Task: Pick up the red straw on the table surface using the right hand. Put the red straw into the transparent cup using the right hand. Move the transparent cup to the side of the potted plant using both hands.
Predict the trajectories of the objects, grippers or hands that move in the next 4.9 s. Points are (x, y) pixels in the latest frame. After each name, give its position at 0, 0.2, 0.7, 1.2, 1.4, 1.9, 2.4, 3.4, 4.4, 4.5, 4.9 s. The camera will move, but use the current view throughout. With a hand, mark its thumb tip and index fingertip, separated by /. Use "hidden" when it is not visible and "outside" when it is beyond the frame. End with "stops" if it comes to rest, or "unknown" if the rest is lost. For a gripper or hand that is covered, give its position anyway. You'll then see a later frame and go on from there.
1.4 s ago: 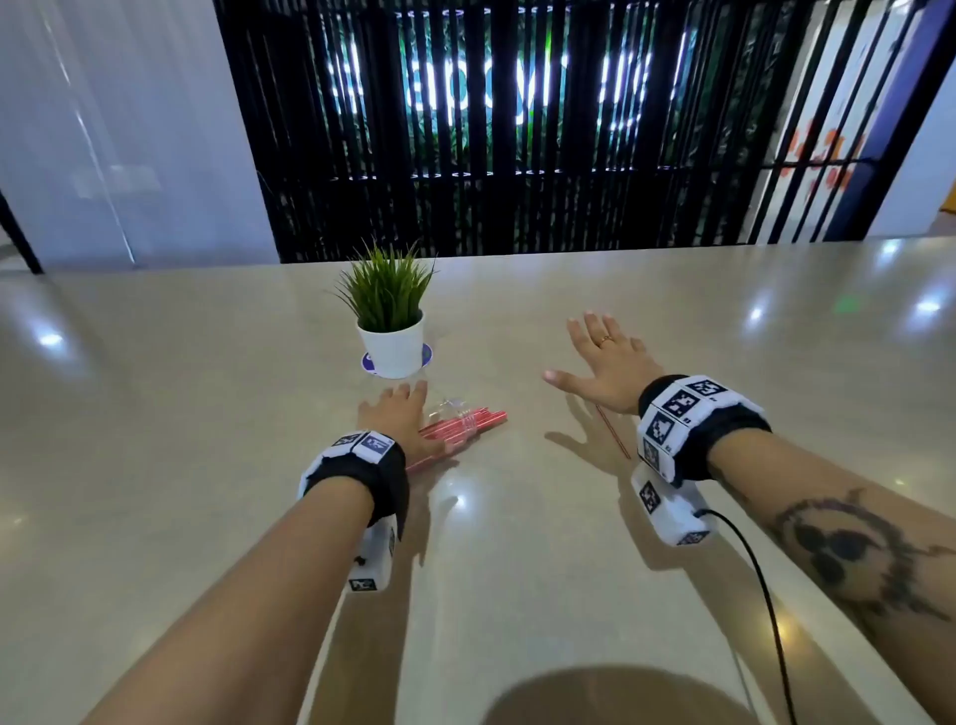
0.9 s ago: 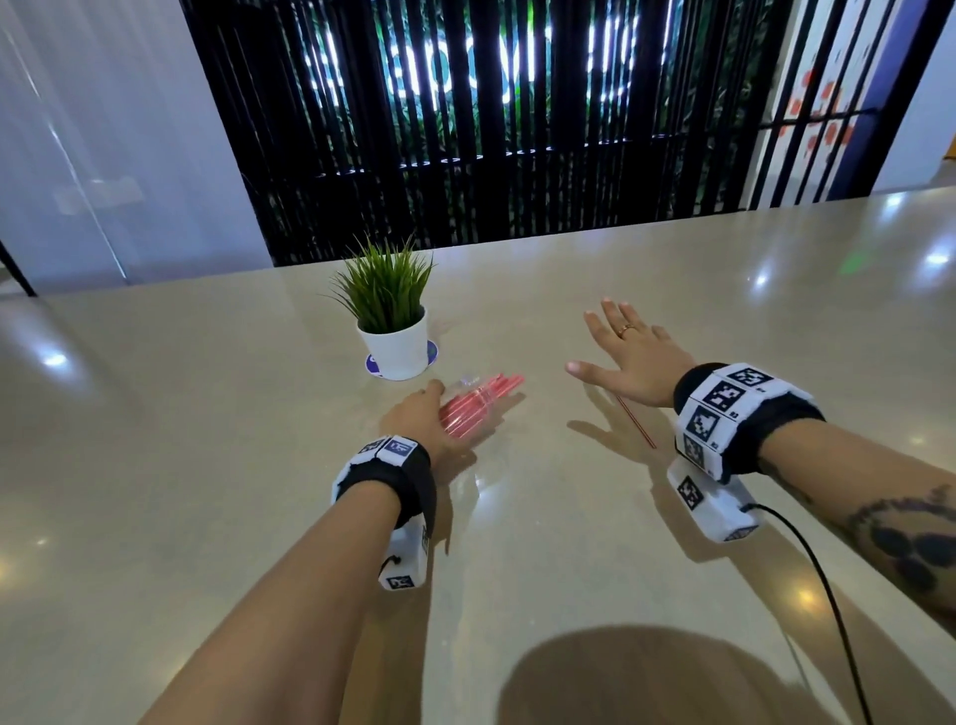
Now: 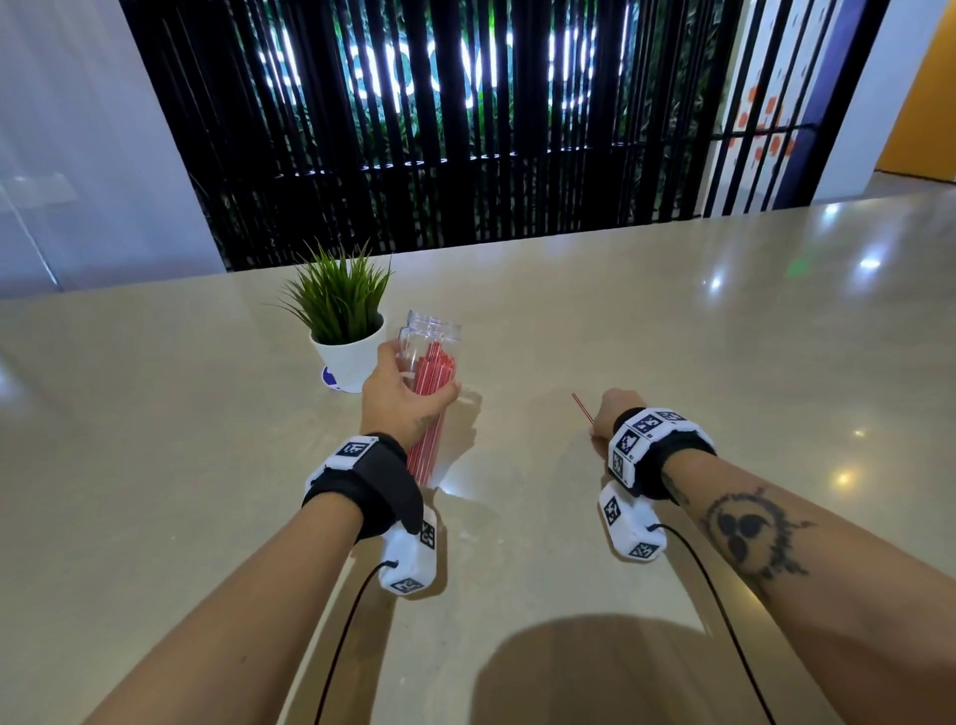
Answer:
transparent cup with red straws: (427, 396) (432, 392) (440, 399) (453, 409) (450, 406) (443, 407) (446, 395) (475, 404) (435, 283) (432, 286) (424, 319)
single red straw: (590, 416) (587, 418) (592, 394) (490, 245) (464, 250) hidden hidden hidden hidden hidden hidden
left hand: (458, 379)/(411, 342) (466, 375)/(416, 338) (473, 380)/(424, 344) (489, 386)/(437, 346) (486, 382)/(431, 339) (481, 386)/(420, 338) (479, 367)/(416, 326) (487, 401)/(465, 366) (429, 280)/(430, 282) (448, 296)/(431, 289) (434, 337)/(419, 309)
right hand: (601, 426)/(612, 431) (604, 421)/(610, 427) (593, 406)/(605, 422) (477, 262)/(474, 259) (448, 262)/(445, 262) (435, 291)/(443, 325) (487, 385)/(471, 352) (456, 444)/(481, 358) (409, 321)/(446, 276) (417, 317)/(447, 274) (421, 343)/(438, 304)

